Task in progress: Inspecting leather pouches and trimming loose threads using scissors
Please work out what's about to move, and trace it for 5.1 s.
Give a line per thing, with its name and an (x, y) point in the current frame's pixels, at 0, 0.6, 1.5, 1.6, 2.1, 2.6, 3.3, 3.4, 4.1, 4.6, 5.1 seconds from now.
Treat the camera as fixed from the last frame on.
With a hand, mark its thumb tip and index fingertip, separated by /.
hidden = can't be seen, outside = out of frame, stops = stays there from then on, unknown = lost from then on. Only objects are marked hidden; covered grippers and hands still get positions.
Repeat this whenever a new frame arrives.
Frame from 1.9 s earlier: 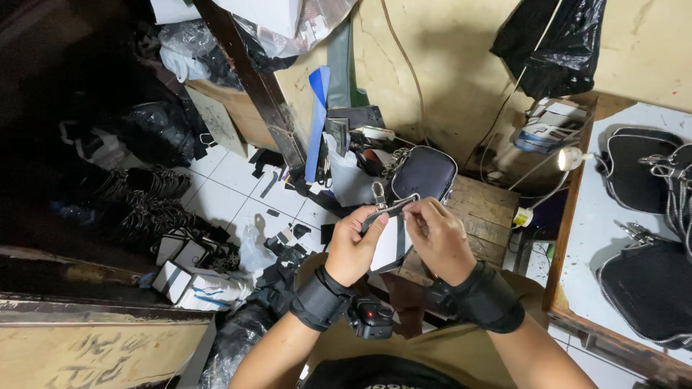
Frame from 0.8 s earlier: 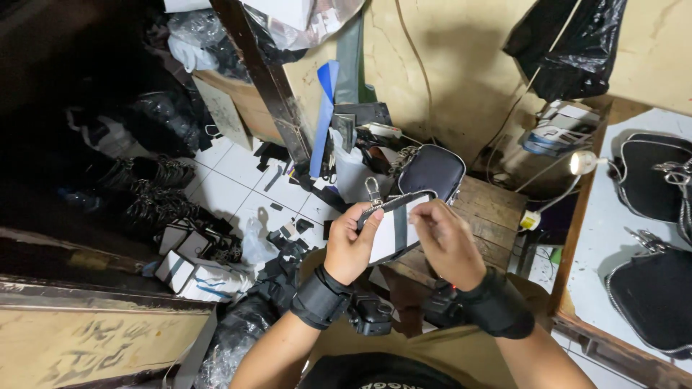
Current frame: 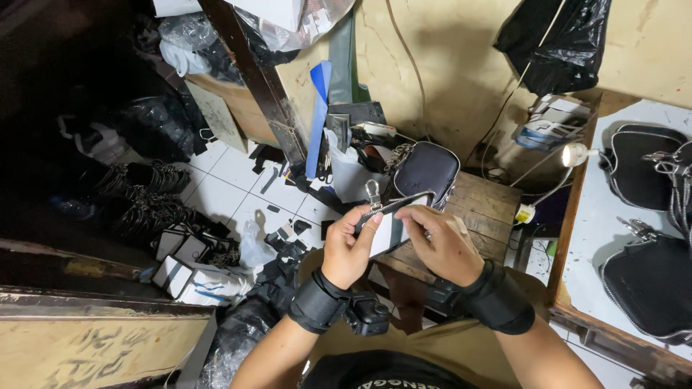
small zip pouch with white panel and dark band: (393, 226) (395, 231) (390, 237) (390, 237) (390, 238) (391, 239) (391, 239) (391, 239) (389, 243) (387, 244) (378, 258)
left hand: (376, 216)/(381, 211) (384, 215)/(388, 211) (387, 217)/(390, 214) (389, 218)/(392, 215) (386, 217)/(390, 215) (384, 217)/(388, 217) (376, 215)/(381, 215) (377, 214)/(383, 215) (382, 217)/(385, 215) (378, 215)/(383, 215) (364, 226)/(370, 225)
right hand: (408, 218)/(396, 217) (407, 219)/(402, 213) (401, 218)/(400, 219) (402, 218)/(400, 218) (401, 219)/(399, 217) (403, 220)/(402, 217) (409, 221)/(408, 219) (406, 220)/(403, 217) (396, 219)/(396, 219) (394, 220)/(396, 221) (391, 229)/(389, 222)

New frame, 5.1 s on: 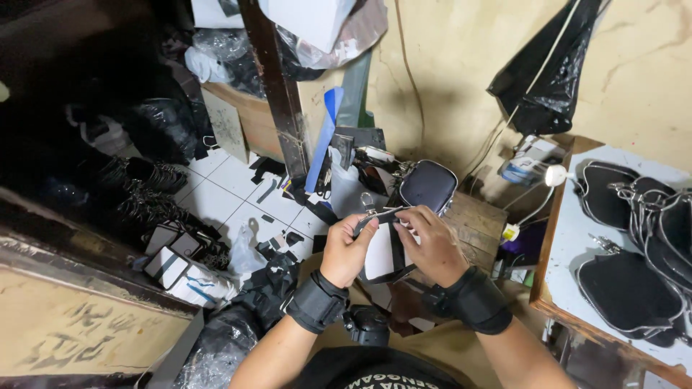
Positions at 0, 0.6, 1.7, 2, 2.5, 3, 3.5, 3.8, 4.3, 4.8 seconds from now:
left hand: (377, 217)/(381, 216) (363, 224)/(366, 226) (391, 219)/(393, 216) (392, 217)/(391, 219) (384, 211)/(385, 217) (383, 213)/(383, 218) stops
right hand: (398, 223)/(397, 216) (398, 224)/(397, 195) (405, 215)/(402, 215) (408, 212)/(404, 214) (405, 216)/(403, 219) (406, 216)/(405, 214) (400, 224)/(398, 223) (398, 222)/(397, 221) (405, 221)/(405, 220) (405, 222)/(404, 220)

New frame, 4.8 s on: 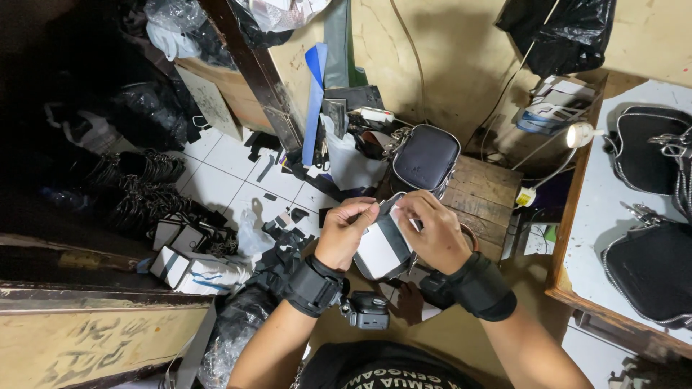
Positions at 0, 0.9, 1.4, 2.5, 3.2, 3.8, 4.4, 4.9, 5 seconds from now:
small zip pouch with white panel and dark band: (385, 238) (387, 236) (386, 238) (388, 231) (392, 224) (368, 204) (368, 206) (347, 193) (348, 192)
scissors with orange-brown handles: (451, 229) (451, 229) (451, 229) (451, 229) (451, 229) (451, 229) (430, 226) (435, 221) (434, 219)
left hand: (379, 206)/(380, 211) (377, 205)/(379, 208) (379, 205)/(380, 209) (372, 202)/(375, 206) (371, 202)/(365, 193) (342, 194)/(347, 194) (342, 195)/(346, 195) (317, 189)/(321, 189) (319, 190)/(323, 186)
right hand: (401, 213)/(400, 210) (405, 211)/(404, 213) (397, 214)/(395, 212) (396, 216)/(405, 206) (419, 204)/(433, 178) (430, 225)/(440, 215) (446, 241)/(442, 210) (453, 246)/(451, 212) (454, 237)/(451, 206)

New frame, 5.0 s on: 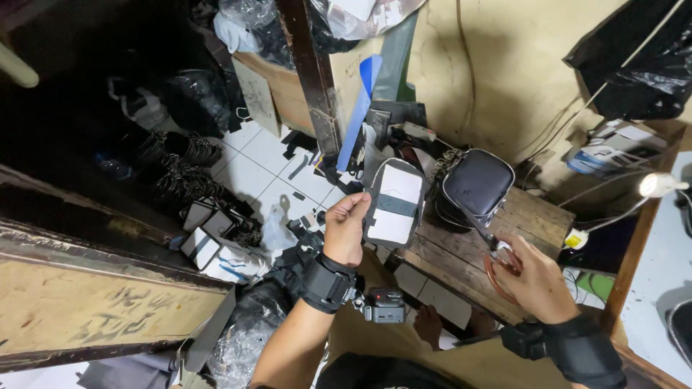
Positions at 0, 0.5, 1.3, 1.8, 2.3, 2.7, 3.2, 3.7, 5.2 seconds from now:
small zip pouch with white panel and dark band: (395, 203) (422, 213) (427, 219) (427, 220) (429, 220) (430, 222) (429, 221) (428, 222) (421, 218)
scissors with orange-brown handles: (492, 244) (472, 250) (474, 253) (469, 251) (468, 250) (465, 249) (460, 247) (458, 248) (450, 253)
left hand: (367, 196)/(371, 193) (389, 204)/(393, 202) (395, 209)/(397, 203) (393, 209)/(396, 205) (396, 209)/(398, 205) (397, 210)/(397, 207) (397, 210)/(398, 206) (392, 204)/(398, 208) (391, 206)/(394, 208)
right hand: (493, 267)/(494, 235) (464, 271)/(465, 241) (461, 268)/(466, 240) (467, 266)/(467, 242) (470, 264)/(467, 241) (466, 264)/(465, 239) (461, 266)/(464, 240) (459, 273)/(459, 243) (463, 271)/(459, 244)

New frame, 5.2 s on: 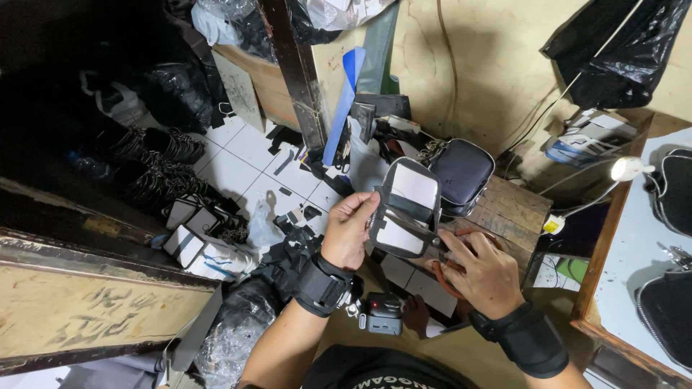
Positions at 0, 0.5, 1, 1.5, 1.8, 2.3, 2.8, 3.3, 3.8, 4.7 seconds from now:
small zip pouch with white panel and dark band: (407, 207) (408, 211) (407, 209) (382, 201) (376, 202) (372, 205) (377, 205) (396, 206) (403, 206) (430, 201)
scissors with orange-brown handles: (436, 241) (435, 242) (434, 242) (449, 229) (444, 237) (442, 237) (442, 236) hidden hidden hidden
left hand: (377, 197)/(380, 199) (378, 197)/(384, 202) (374, 196)/(380, 200) (346, 191)/(353, 194) (338, 199)/(346, 202) (331, 207)/(339, 208) (336, 208)/(344, 208) (381, 211)/(334, 165) (396, 215)/(390, 207) (423, 215)/(421, 203)
right hand: (449, 259)/(445, 233) (444, 263)/(440, 234) (438, 265)/(438, 233) (451, 258)/(456, 233) (453, 262)/(455, 238) (457, 258)/(448, 236) (432, 238)/(434, 232) (440, 220)/(434, 209) (431, 198)/(426, 183) (440, 208)/(437, 196)

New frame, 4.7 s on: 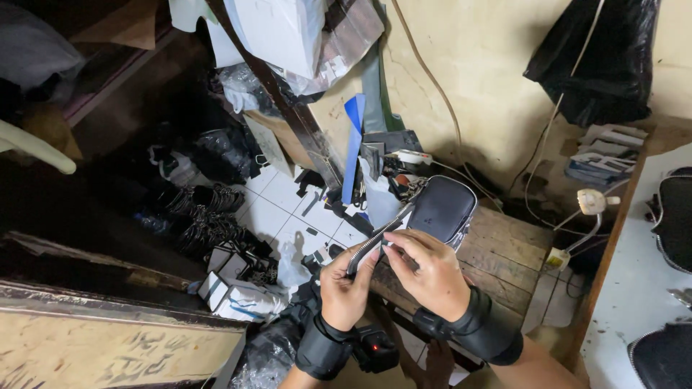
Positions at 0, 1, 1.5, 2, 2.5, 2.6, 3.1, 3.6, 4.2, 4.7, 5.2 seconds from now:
small zip pouch with white panel and dark band: (382, 241) (387, 243) (389, 244) (395, 243) (389, 242) (390, 242) (388, 245) (393, 251) (399, 257) (404, 254) (405, 255)
left hand: (376, 255)/(377, 243) (381, 256)/(384, 247) (387, 257)/(389, 245) (388, 255)/(388, 245) (384, 247)/(380, 240) (386, 247)/(380, 242) (375, 239)/(366, 232) (390, 245)/(374, 213) (373, 237)/(375, 225) (385, 241)/(385, 228) (389, 243)/(388, 230)
right hand: (388, 248)/(386, 237) (401, 247)/(399, 243) (396, 251)/(397, 241) (402, 249)/(405, 240) (408, 242)/(409, 240) (408, 238)/(412, 229) (414, 228)/(428, 199) (412, 238)/(414, 214) (418, 229)/(420, 208) (399, 243)/(397, 237) (408, 238)/(402, 238)

